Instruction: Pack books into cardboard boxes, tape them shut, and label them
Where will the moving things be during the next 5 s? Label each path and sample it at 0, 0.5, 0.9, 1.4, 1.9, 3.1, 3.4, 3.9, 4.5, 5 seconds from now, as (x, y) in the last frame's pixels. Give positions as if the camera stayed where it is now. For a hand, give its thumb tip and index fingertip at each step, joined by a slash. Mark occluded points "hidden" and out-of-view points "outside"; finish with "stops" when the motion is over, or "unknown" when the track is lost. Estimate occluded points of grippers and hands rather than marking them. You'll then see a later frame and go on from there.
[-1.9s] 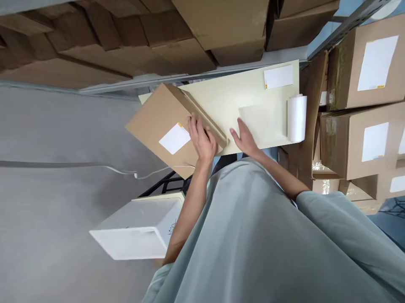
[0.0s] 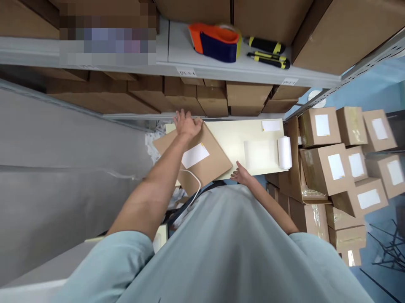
flat taped cardboard box: (193, 157) (194, 158) (205, 154) (206, 149) stops
white shipping label: (271, 125) (271, 125) (271, 125) (271, 125) (271, 125) (281, 127) (286, 126) (281, 129) (232, 150) (193, 132)
left hand: (203, 120)/(193, 116) (184, 135)/(178, 137) (176, 146)/(176, 153) (198, 143)/(185, 138) (254, 146)/(251, 136) (271, 131)/(274, 125) (270, 132)/(273, 126) (277, 123)/(281, 122) (223, 142)/(221, 151) (165, 150)/(181, 156)

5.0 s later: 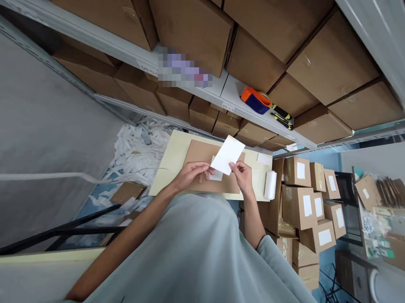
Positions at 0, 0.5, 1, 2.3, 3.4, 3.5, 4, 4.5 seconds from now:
white shipping label: (227, 155) (215, 157) (191, 178) (198, 169) (226, 170) (227, 170) (233, 173) (208, 190)
left hand: (211, 165)/(212, 171) (194, 172)/(193, 173) (178, 182)/(178, 182) unknown
right hand: (230, 162)/(232, 171) (216, 165)/(221, 174) (188, 175)/(195, 178) (202, 174)/(207, 177) (238, 171)/(235, 173) (240, 172)/(238, 174) (242, 172)/(241, 176) (223, 193)/(221, 197)

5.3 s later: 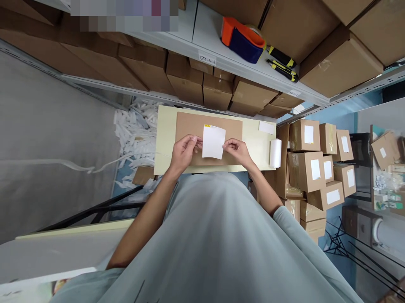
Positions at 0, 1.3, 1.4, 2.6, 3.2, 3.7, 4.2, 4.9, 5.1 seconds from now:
left hand: (199, 138)/(201, 142) (208, 139)/(206, 140) (209, 139)/(205, 140) (207, 142)/(205, 143) (206, 140)/(205, 142) (210, 143)/(210, 134) (213, 147)/(210, 131) (209, 149)/(210, 136) (210, 143)/(209, 131)
right hand: (220, 146)/(225, 148) (220, 142)/(222, 144) (219, 142)/(222, 144) (221, 144)/(221, 146) (221, 143)/(219, 145) (216, 148)/(216, 140) (213, 144)/(215, 131) (212, 149)/(211, 137) (214, 145)/(213, 134)

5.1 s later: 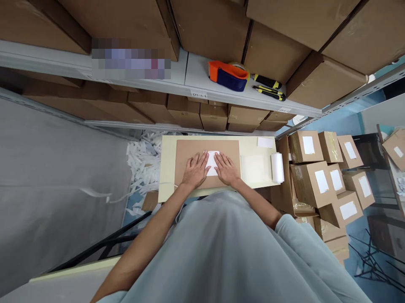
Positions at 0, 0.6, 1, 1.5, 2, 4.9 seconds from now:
flat taped cardboard box: (208, 162) (207, 164) (207, 169) (202, 172) (198, 180) (330, 263)
white shipping label: (212, 163) (212, 163) (210, 150) hidden hidden hidden
left hand: (210, 167)/(209, 154) (176, 184)/(169, 184) (172, 176)/(165, 172) (175, 170)/(165, 164) (183, 183)/(166, 177) (330, 263)/(326, 253)
right hand: (214, 168)/(213, 156) (236, 188)/(242, 173) (241, 174)/(243, 161) (236, 169)/(237, 161) (238, 179)/(242, 169) (339, 285)/(330, 279)

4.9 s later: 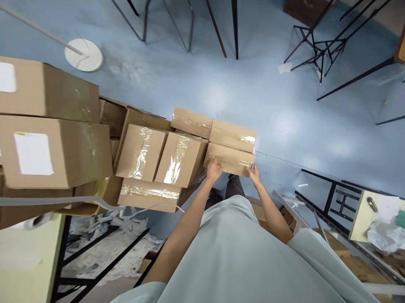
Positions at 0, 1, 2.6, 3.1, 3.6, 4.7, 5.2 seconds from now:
left hand: (222, 165)/(218, 157) outside outside outside outside unknown
right hand: (247, 165)/(250, 161) outside outside outside outside unknown

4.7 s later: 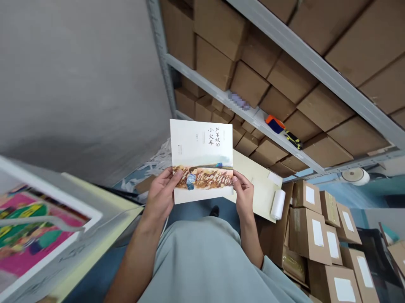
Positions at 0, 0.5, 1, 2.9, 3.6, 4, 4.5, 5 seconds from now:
white illustrated paperback book: (202, 161) (282, 148) (263, 138) (265, 132) (258, 139) (256, 137) (256, 130) (250, 128)
left hand: (184, 169)/(183, 168) (254, 155)/(246, 156) (254, 156)/(250, 154) (244, 141)/(239, 146) unknown
right hand: (233, 176)/(230, 170) (276, 171)/(271, 169) (254, 158)/(254, 153) (275, 154)/(267, 155) (258, 154)/(253, 156) (272, 156)/(266, 157) (233, 152)/(239, 147) (254, 152)/(252, 155)

